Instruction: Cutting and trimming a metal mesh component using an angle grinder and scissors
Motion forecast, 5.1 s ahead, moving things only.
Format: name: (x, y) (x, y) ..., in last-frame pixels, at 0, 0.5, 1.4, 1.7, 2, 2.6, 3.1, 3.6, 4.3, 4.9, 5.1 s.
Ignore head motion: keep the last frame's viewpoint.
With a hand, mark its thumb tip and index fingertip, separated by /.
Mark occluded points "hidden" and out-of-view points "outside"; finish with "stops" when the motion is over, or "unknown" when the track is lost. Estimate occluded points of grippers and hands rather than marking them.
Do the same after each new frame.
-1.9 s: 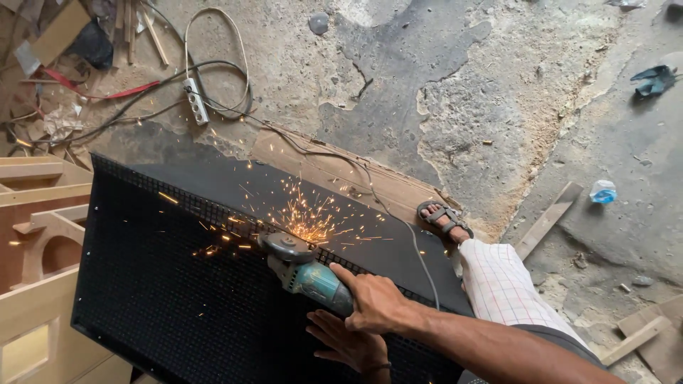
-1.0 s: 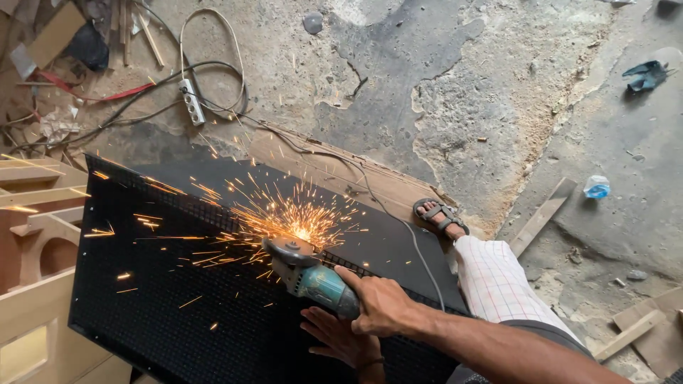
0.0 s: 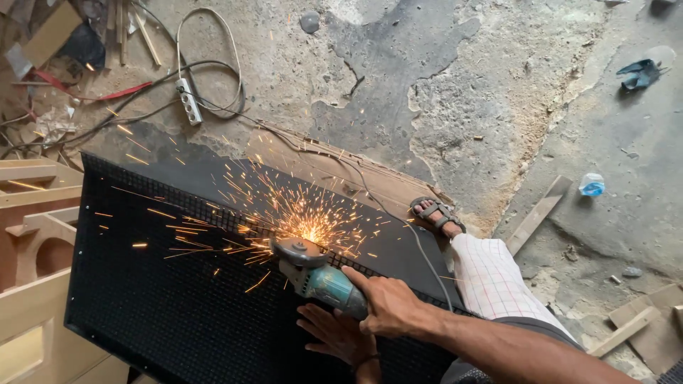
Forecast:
teal angle grinder: (323, 282) (328, 284) (338, 287) (345, 290) (351, 291) (369, 319) (558, 281) (631, 277) (454, 309) (352, 312) (346, 306)
large black metal mesh grille: (231, 289) (231, 290) (234, 292) (234, 292) (236, 293) (241, 318) (264, 350) (275, 373) (259, 355) (252, 327) (257, 311)
left hand: (337, 313)/(310, 305) (337, 312)/(311, 306) (336, 311)/(311, 307) (337, 309)/(310, 305) (337, 309)/(310, 304) (340, 315)/(306, 310) (483, 358)/(449, 329) (466, 363)/(437, 330) (410, 320)/(337, 310) (408, 327)/(344, 305) (391, 315)/(340, 309)
right hand: (365, 323)/(343, 268) (373, 325)/(349, 270) (382, 332)/(360, 275) (389, 334)/(364, 276) (396, 336)/(371, 278) outside/(382, 307) (583, 371)/(555, 292) (660, 357)/(615, 283) (481, 383)/(467, 340) (391, 365)/(374, 302) (388, 351)/(369, 287)

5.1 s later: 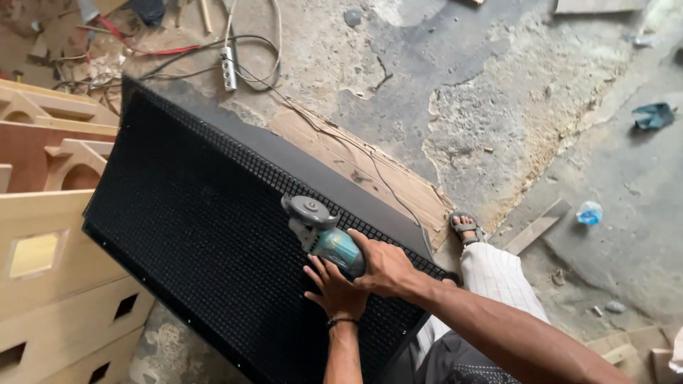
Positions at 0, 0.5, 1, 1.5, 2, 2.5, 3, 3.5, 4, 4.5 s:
teal angle grinder: (329, 240) (326, 229) stops
large black metal mesh grille: (251, 243) (248, 233) stops
left hand: (368, 275)/(324, 259) (377, 285)/(322, 258) (383, 286)/(322, 257) (382, 286)/(323, 257) (379, 286)/(321, 258) (380, 289)/(323, 257) (380, 288)/(323, 258) (381, 289)/(321, 259) (384, 292)/(324, 259) (380, 296)/(323, 262)
right hand: (356, 284)/(352, 230) (357, 268)/(347, 223) stops

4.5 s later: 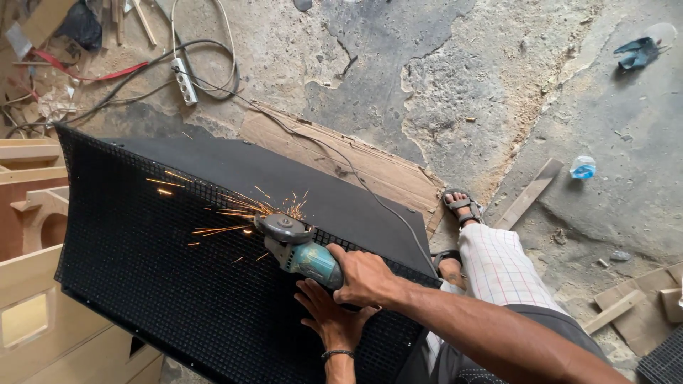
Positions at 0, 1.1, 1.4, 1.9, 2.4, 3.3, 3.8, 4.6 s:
teal angle grinder: (304, 256) (316, 260) (318, 261) (327, 264) (335, 267) (348, 273) (352, 275) (362, 280)
left hand: (378, 307)/(312, 287) (377, 306)/(309, 283) (375, 305)/(309, 284) (365, 303)/(309, 283) (364, 306)/(308, 283) (373, 307)/(308, 282) (375, 310)/(308, 281) (381, 312)/(306, 283)
right hand: (343, 294)/(331, 254) (352, 300)/(342, 259) (355, 300)/(346, 258) (365, 303)/(352, 261) (374, 307)/(361, 265) (386, 312)/(377, 272) (385, 315)/(378, 276) (397, 320)/(390, 282)

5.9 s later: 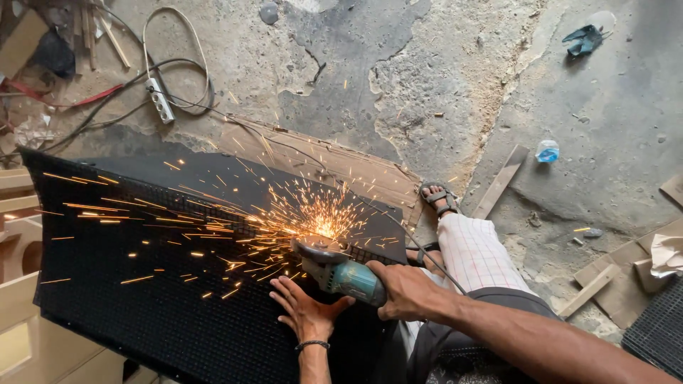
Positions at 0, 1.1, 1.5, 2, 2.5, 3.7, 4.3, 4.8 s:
teal angle grinder: (345, 275) (363, 281) (363, 283) (363, 287) (364, 286) (376, 288) (386, 290) (394, 295)
large black metal mesh grille: (207, 281) (210, 284) (212, 286) (212, 296) (219, 292) stops
left hand: (357, 300)/(279, 281) (353, 298)/(279, 279) (353, 296)/(284, 289) (364, 303)/(293, 290) stops
right hand: (384, 313)/(367, 274) (405, 317)/(386, 278) (403, 320)/(387, 279) (405, 327)/(386, 284) (405, 324)/(389, 284) (415, 325)/(402, 287) (427, 324)/(409, 287) (440, 328)/(417, 292)

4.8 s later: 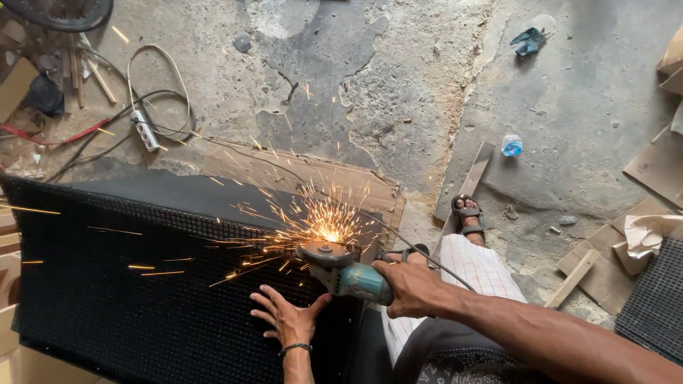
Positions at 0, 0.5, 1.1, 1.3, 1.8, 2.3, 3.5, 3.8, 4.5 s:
teal angle grinder: (350, 278) (355, 279) (362, 279) (365, 279) (368, 280) (372, 281) (387, 285) (424, 230) (477, 131)
large black metal mesh grille: (186, 292) (185, 292) (185, 292) (186, 293) (185, 292) hidden (192, 290) (193, 291) (225, 273)
right hand: (394, 306)/(372, 274) (399, 308)/(379, 272) (404, 309)/(385, 274) (408, 311)/(388, 275) (411, 312)/(392, 277) (415, 314)/(395, 275) (432, 328)/(401, 282) (464, 291)/(425, 232) (502, 174)/(479, 158)

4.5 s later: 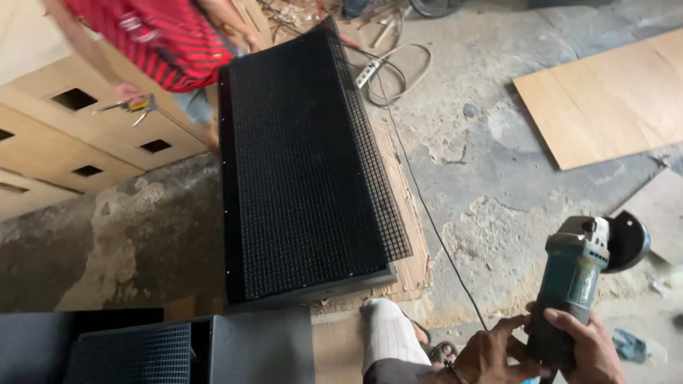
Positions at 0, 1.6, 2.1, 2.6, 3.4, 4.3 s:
teal angle grinder: (571, 283) hidden hidden (452, 69) (450, 38) outside
left hand: (538, 373)/(528, 317) (398, 204)/(401, 206) (399, 234)/(408, 235) (409, 242)/(414, 238) (404, 203)/(407, 212) (348, 38)/(344, 40)

